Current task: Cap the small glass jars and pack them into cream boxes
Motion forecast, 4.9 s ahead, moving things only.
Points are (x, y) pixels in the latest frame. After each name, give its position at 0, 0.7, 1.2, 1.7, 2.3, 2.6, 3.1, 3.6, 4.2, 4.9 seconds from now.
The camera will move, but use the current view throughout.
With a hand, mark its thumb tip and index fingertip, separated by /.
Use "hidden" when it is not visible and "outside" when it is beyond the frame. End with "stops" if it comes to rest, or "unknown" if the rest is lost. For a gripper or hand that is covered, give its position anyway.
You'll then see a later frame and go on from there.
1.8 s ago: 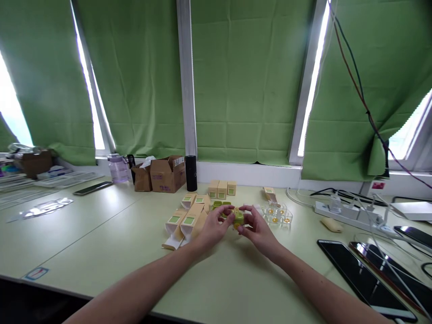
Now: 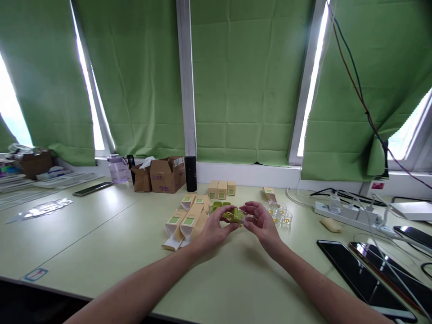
small glass jar: (238, 221) (239, 235) (241, 241) stops
green jar cap: (238, 215) (239, 227) (240, 232) stops
cream box with green label: (269, 193) (269, 193) (268, 191) (264, 191) (237, 185) (231, 195) (238, 206) (241, 214) (242, 220) (240, 205)
left hand: (238, 224)/(236, 208) (243, 238)/(244, 226) (244, 246)/(247, 231) (243, 238)/(243, 217) (223, 198)/(229, 196) (226, 200)/(231, 196) (231, 217)/(232, 199) (230, 223)/(234, 208) (231, 224)/(236, 205) (233, 216)/(228, 199)
right hand: (242, 222)/(247, 206) (257, 212)/(253, 207) (263, 196)/(264, 202) (265, 195)/(264, 197) (250, 210)/(237, 199) (243, 229)/(230, 220) (250, 219)/(251, 196) (256, 221)/(248, 214) (252, 228)/(247, 208) (249, 223)/(250, 207)

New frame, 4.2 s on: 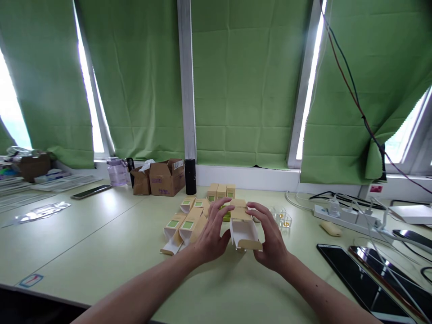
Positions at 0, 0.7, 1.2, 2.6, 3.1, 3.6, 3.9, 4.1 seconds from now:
cream box with green label: (242, 224) (239, 210) stops
left hand: (230, 228)/(236, 209) (233, 220)/(227, 202) (231, 218)/(228, 202) (234, 219)/(234, 208) (235, 221)/(235, 211) (237, 230)/(236, 205) (243, 241)/(235, 202) (240, 233)/(235, 202)
right hand: (251, 232)/(247, 212) (249, 227)/(249, 211) (250, 221)/(245, 210) (245, 224)/(244, 208) (247, 221)/(244, 208) stops

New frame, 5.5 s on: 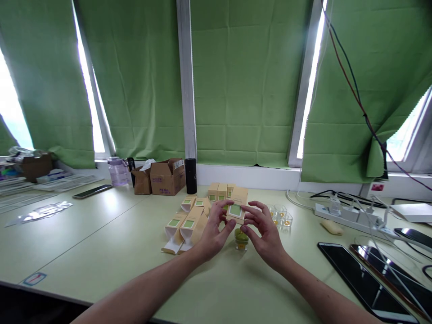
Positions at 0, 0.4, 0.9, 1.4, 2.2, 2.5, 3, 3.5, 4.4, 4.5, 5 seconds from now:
small glass jar: (242, 243) (242, 243) (242, 243) (242, 243) (242, 243) (241, 242) (249, 234) (249, 233) (249, 233) (249, 233) (251, 217)
green jar cap: (241, 235) (241, 235) (241, 235) (241, 235) (241, 235) (241, 233) (249, 226) (249, 225) (249, 225) (249, 225) (253, 212)
cream box with green label: (238, 205) (238, 205) (236, 206) (238, 201) (223, 205) (224, 206) (233, 225) (234, 229) (233, 231) stops
left hand: (234, 220)/(233, 205) (234, 218)/(235, 206) (234, 218)/(236, 209) (234, 220)/(234, 203) (228, 210)/(219, 201) (227, 214)/(219, 202) (230, 232)/(231, 215) (231, 221)/(232, 222) (225, 222)/(229, 208) (224, 223)/(229, 208) (222, 226)/(230, 208)
right hand: (243, 225)/(242, 208) (245, 223)/(242, 209) (246, 221)/(241, 209) (243, 221)/(240, 205) (246, 231)/(239, 216) (247, 241)/(240, 223) (252, 233)/(249, 220) (253, 234)/(249, 220) (252, 234)/(248, 219) (252, 234)/(248, 220) (254, 217)/(253, 207)

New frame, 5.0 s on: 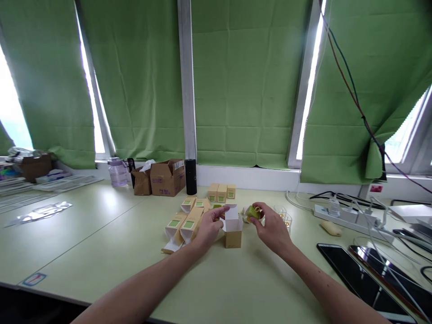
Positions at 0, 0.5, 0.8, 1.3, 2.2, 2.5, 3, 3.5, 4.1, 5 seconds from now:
small glass jar: (250, 218) (239, 216) (242, 215) (239, 228) (238, 234) hidden hidden hidden hidden hidden
green jar cap: (253, 212) (246, 213) (248, 212) (242, 223) (238, 228) (237, 230) (237, 233) stops
cream box with green label: (233, 233) (237, 237) stops
left hand: (222, 227)/(230, 208) (228, 229)/(237, 212) (227, 227)/(237, 211) (225, 229)/(235, 211) (226, 230)/(236, 212) (225, 229)/(236, 212) (225, 229)/(236, 212) (225, 229)/(236, 213) (228, 226)/(236, 211) (239, 228)/(234, 213)
right hand: (253, 218)/(252, 208) (247, 221)/(248, 206) (249, 219)/(250, 205) (244, 232)/(241, 220) (243, 224)/(242, 229) (242, 226)/(241, 230) (242, 229)/(239, 233) (246, 219)/(243, 224) (250, 222)/(248, 214) (249, 228)/(247, 214)

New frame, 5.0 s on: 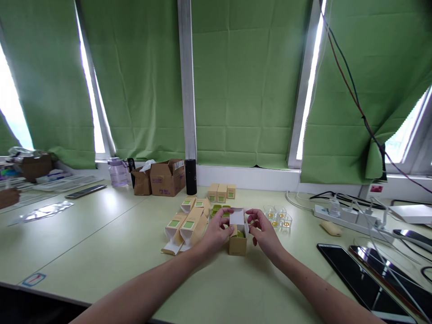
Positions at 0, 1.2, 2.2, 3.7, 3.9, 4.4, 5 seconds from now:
left hand: (239, 229)/(235, 213) (238, 228)/(234, 220) (232, 226)/(234, 227) (233, 226)/(235, 231) (231, 223)/(234, 220) (227, 221)/(232, 218) (227, 221)/(233, 218)
right hand: (249, 228)/(247, 214) (242, 229)/(243, 217) (247, 233)/(245, 233) (248, 241)/(244, 235) (251, 241)/(243, 228) (243, 245)/(239, 229) (252, 231)/(244, 218)

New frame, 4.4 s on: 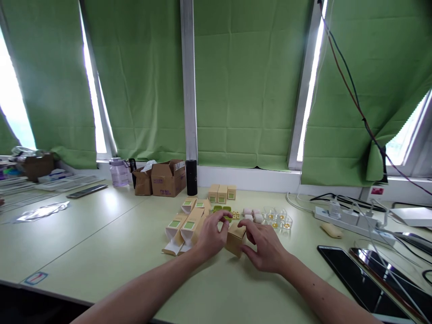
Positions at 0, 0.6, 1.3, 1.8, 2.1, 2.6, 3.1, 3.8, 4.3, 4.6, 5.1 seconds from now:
cream box with green label: (236, 238) (239, 237) (255, 231) (246, 191) (243, 196) (240, 192) stops
left hand: (228, 222)/(232, 218) (228, 222)/(234, 219) (237, 240)/(248, 225) (236, 193)/(241, 182) (236, 199)/(241, 190) (243, 207)/(244, 199) (243, 207)/(242, 198) (245, 203)/(242, 196) (223, 212)/(222, 215) (221, 221)/(223, 224) (219, 225)/(224, 226)
right hand: (244, 246)/(239, 230) (252, 232)/(245, 219) (253, 240)/(253, 240) (253, 241)/(253, 240) (252, 241)/(252, 240) (252, 241)/(253, 240) (251, 241)/(253, 239) (251, 241)/(252, 240) (251, 242)/(252, 240) (251, 242)/(251, 241) (250, 239)/(248, 236)

